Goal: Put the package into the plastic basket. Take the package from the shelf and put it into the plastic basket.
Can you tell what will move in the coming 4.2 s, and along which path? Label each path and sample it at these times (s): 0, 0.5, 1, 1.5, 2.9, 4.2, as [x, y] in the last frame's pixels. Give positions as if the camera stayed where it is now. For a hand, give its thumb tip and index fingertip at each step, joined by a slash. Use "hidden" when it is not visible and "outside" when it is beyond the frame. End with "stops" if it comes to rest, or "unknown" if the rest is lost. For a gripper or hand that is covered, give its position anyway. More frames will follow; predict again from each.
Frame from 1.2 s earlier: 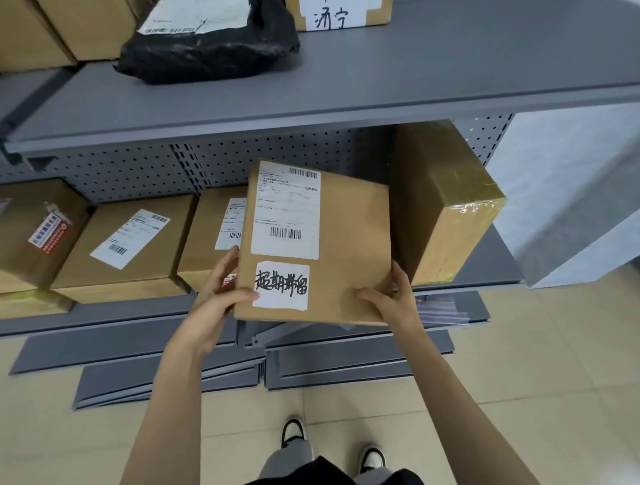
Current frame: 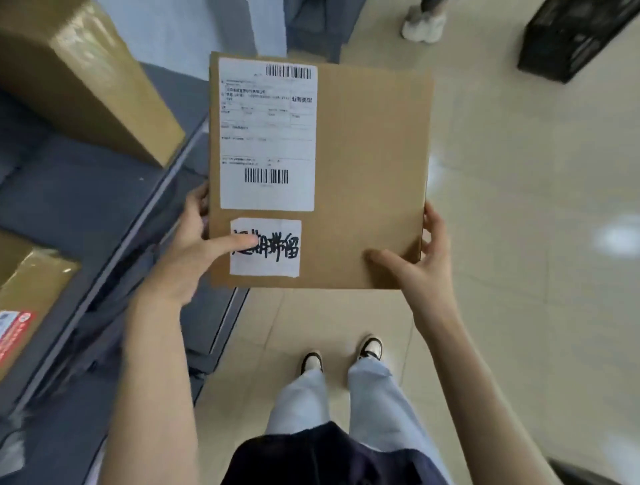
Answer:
flat cardboard box with white labels: [320, 173] outside outside outside outside hidden
left hand: [254, 240]/[226, 181] outside outside outside outside [412, 438]/[337, 403]
right hand: [369, 252]/[412, 199] outside outside outside outside [443, 426]/[472, 338]

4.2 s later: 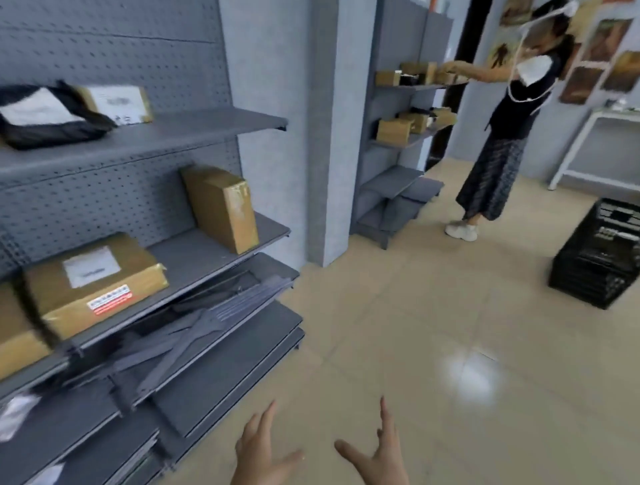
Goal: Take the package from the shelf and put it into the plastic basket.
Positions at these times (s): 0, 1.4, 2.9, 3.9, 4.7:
cardboard box with glossy taped edges: [220, 207] [231, 164] [305, 186] hidden hidden
left hand: [302, 437]/[262, 384] [242, 185]/[218, 179] [304, 284]/[289, 246] unknown
right hand: [332, 450]/[379, 394] [240, 224]/[242, 205] [335, 301]/[389, 273] unknown

